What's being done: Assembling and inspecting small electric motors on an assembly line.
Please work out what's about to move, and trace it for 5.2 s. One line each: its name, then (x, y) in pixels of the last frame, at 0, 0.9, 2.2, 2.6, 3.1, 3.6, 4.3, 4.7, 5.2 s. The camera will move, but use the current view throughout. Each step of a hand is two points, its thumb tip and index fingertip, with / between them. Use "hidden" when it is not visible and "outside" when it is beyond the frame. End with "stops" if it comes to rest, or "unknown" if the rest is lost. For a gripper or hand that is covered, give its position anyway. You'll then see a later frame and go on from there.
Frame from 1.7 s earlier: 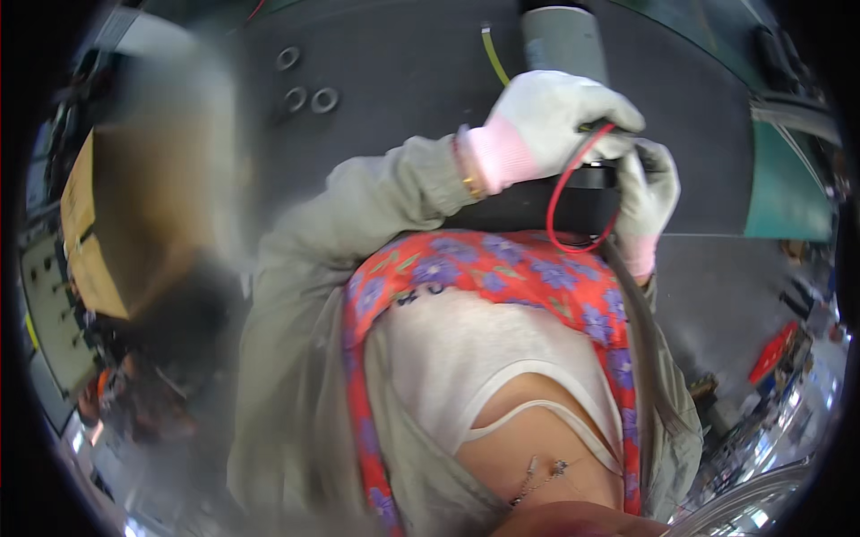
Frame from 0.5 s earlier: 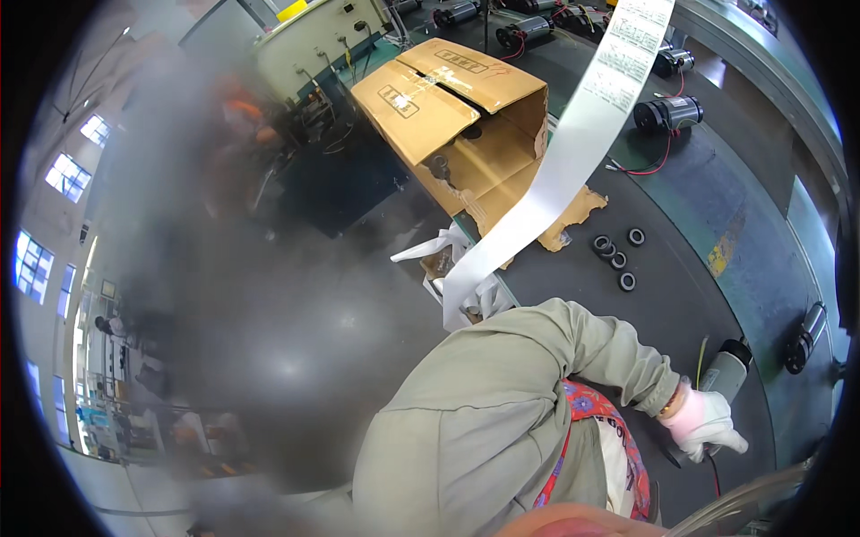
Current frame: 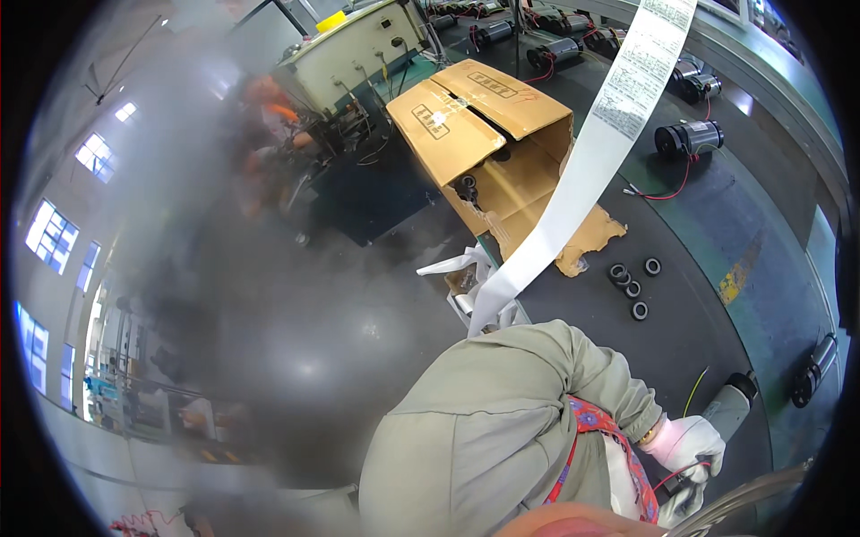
gray cylindrical motor with wires: (723, 413) (722, 426) (707, 417) (708, 414) (708, 407) (706, 414) (715, 430) (728, 450) (708, 429)
left hand: (695, 481)/(705, 472) (688, 499)/(697, 490) (697, 466)/(709, 453) (696, 462)/(708, 452) (701, 455)/(711, 444) (689, 463)/(707, 457) (685, 463)/(700, 482) (687, 486)/(704, 489) (686, 479)/(704, 469)
right hand: (707, 462)/(715, 459) (693, 492)/(700, 491) (688, 477)/(689, 483) (682, 477)/(681, 486) (693, 471)/(695, 475) (698, 478)/(712, 465) (744, 514)/(755, 485) unknown

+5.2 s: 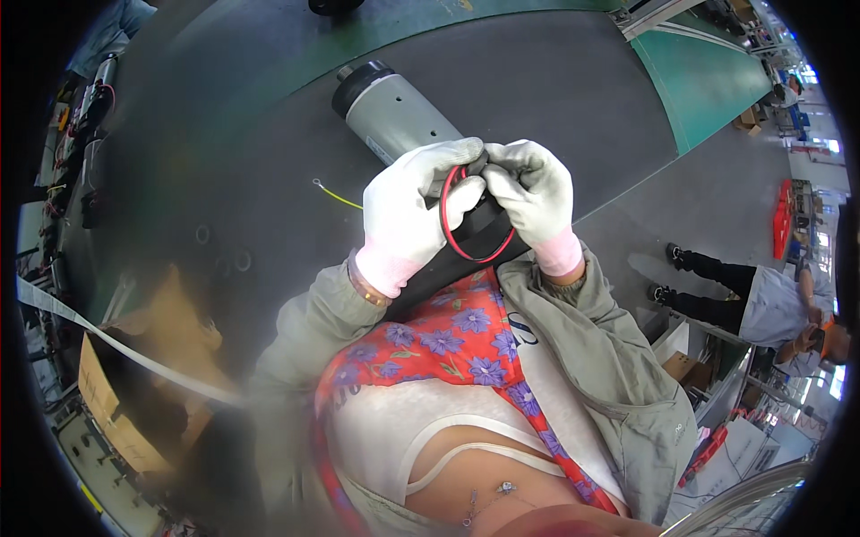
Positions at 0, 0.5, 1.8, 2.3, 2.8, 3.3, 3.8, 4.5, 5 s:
gray cylindrical motor with wires: (413, 134) (414, 132) (303, 75) (131, 90) stops
gray cylindrical motor with wires: (335, 4) (335, 4) (335, 4) (335, 4) (335, 4) outside outside (432, 128) (429, 130)
long white label backing strip: (114, 344) (114, 344) (114, 344) (114, 344) (69, 308) (60, 311) stops
white printed label: hidden hidden hidden (67, 324) (42, 299) (182, 307) (231, 252) (427, 117) (431, 116)
left hand: (473, 190)/(466, 153) (472, 192)/(476, 162) (355, 108)/(372, 66) (55, 345)/(43, 334) (58, 341)/(40, 336) (184, 332)/(180, 328) (224, 283)/(214, 272) (430, 98)/(439, 81) (423, 146)/(429, 81)
right hand: (483, 173)/(485, 159) (493, 176)/(486, 145) (374, 68)/(342, 62) (156, 83)/(162, 80) unknown

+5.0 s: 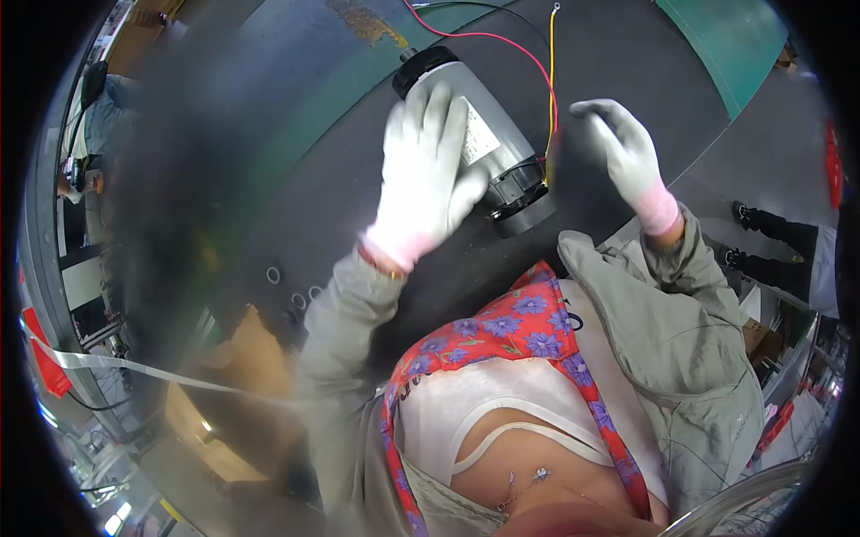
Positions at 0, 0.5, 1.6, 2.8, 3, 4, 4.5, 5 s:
gray cylindrical motor with wires: (474, 138) (480, 129) (507, 144) (551, 153) (478, 142) (486, 190) (544, 233) (539, 211)
left hand: (470, 167)/(460, 102) (310, 273)/(295, 254) (347, 359)/(271, 287) (321, 328)/(312, 256) (115, 350)/(83, 338) (474, 183)/(550, 154) (481, 185)/(505, 161) (429, 222)/(495, 187)
right hand: (585, 120)/(572, 114) (593, 59)/(572, 66) (401, 312)/(358, 323) (392, 325)/(317, 295) (458, 175)/(439, 157) unknown

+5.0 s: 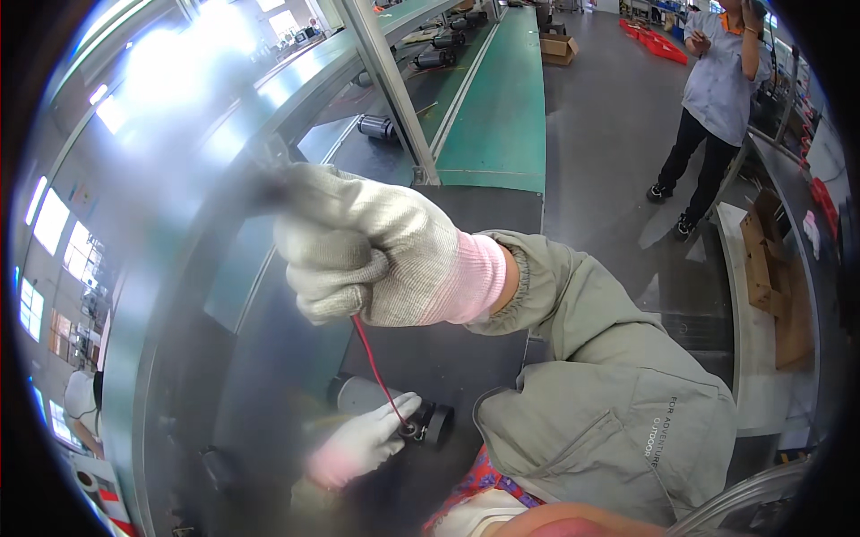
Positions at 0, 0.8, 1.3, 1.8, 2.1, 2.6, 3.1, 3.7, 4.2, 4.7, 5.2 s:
left hand: (398, 443)/(415, 403) (399, 425)/(394, 419) (397, 421)/(390, 409) (406, 415)/(398, 401) (409, 416)/(406, 396) (418, 409)/(410, 400) (413, 413)/(394, 402) (414, 411)/(403, 398) (424, 408)/(415, 397) (402, 412)/(387, 401) (408, 412)/(389, 401)
right hand: (304, 182)/(236, 188) (400, 394)/(384, 395) (417, 414)/(415, 408) (413, 404)/(398, 396) (399, 399)/(389, 408) (398, 389)/(363, 397) (418, 403)/(408, 398) (409, 390)/(390, 382) (340, 281)/(319, 326) (411, 405)/(391, 397) (420, 401)/(412, 396)

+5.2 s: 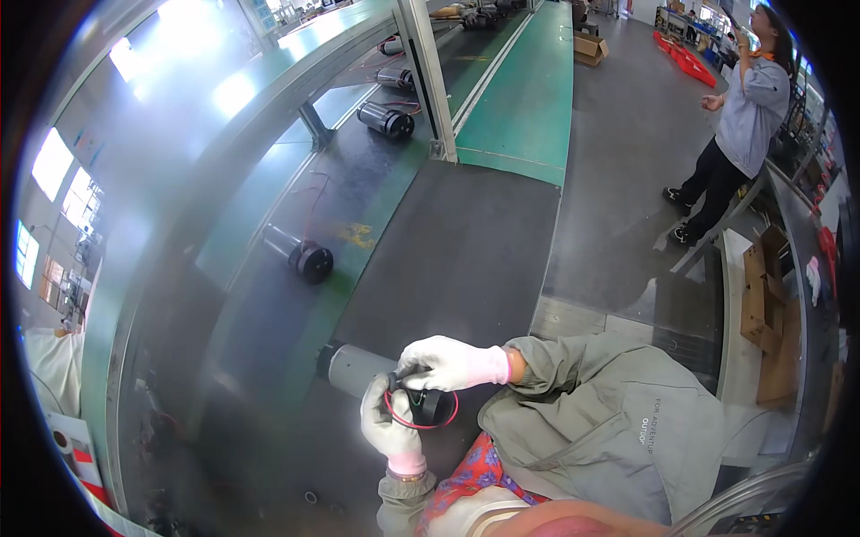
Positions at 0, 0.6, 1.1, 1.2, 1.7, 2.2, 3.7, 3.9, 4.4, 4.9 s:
gray cylindrical motor with wires: (375, 380) (372, 379) (375, 376) (371, 381) (252, 364) (222, 396) stops
gray cylindrical motor with wires: (298, 252) (298, 252) (298, 252) (298, 252) (298, 252) (298, 252) (257, 305) (278, 330) (385, 359) (390, 362)
white printed label: hidden hidden hidden hidden hidden hidden hidden (314, 486) (364, 372) (367, 370)
left hand: (397, 393)/(379, 379) (404, 390)/(393, 366) (445, 393)/(420, 366) (439, 396)/(416, 376) (274, 384)/(241, 361) outside (324, 521)/(317, 517) (324, 480)/(315, 469) (369, 360)/(366, 341) (376, 361)/(366, 336)
right hand: (410, 383)/(403, 376) (404, 381)/(388, 394) (403, 350)/(382, 339) (397, 372)/(373, 361) (265, 346)/(259, 358) (240, 437)/(230, 428) (295, 292)/(284, 287) (319, 324)/(310, 317) (456, 393)/(426, 386) (457, 397)/(428, 389)

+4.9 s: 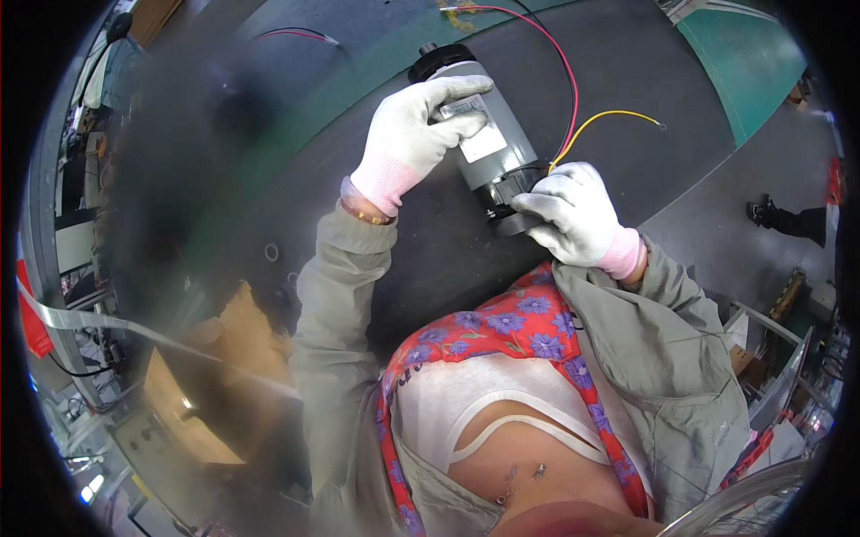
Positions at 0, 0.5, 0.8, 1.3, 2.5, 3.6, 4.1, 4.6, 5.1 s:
gray cylindrical motor with wires: (484, 137) (478, 135) (471, 140) (471, 141) (507, 143) (451, 141) (442, 143) (483, 158) (447, 148)
left hand: (476, 125)/(482, 89) (462, 150)/(451, 85) (355, 242)/(343, 201) (291, 260)/(273, 244) (331, 277)/(327, 194) (543, 183)/(560, 155) (495, 154)/(500, 133) (479, 173)/(510, 156) (467, 178)/(458, 161)
right hand: (531, 232)/(518, 204) (539, 217)/(527, 195) (566, 112)/(574, 119) (694, 21)/(683, 17) (369, 258)/(323, 228) (527, 147)/(511, 144) (509, 147)/(493, 153) unknown

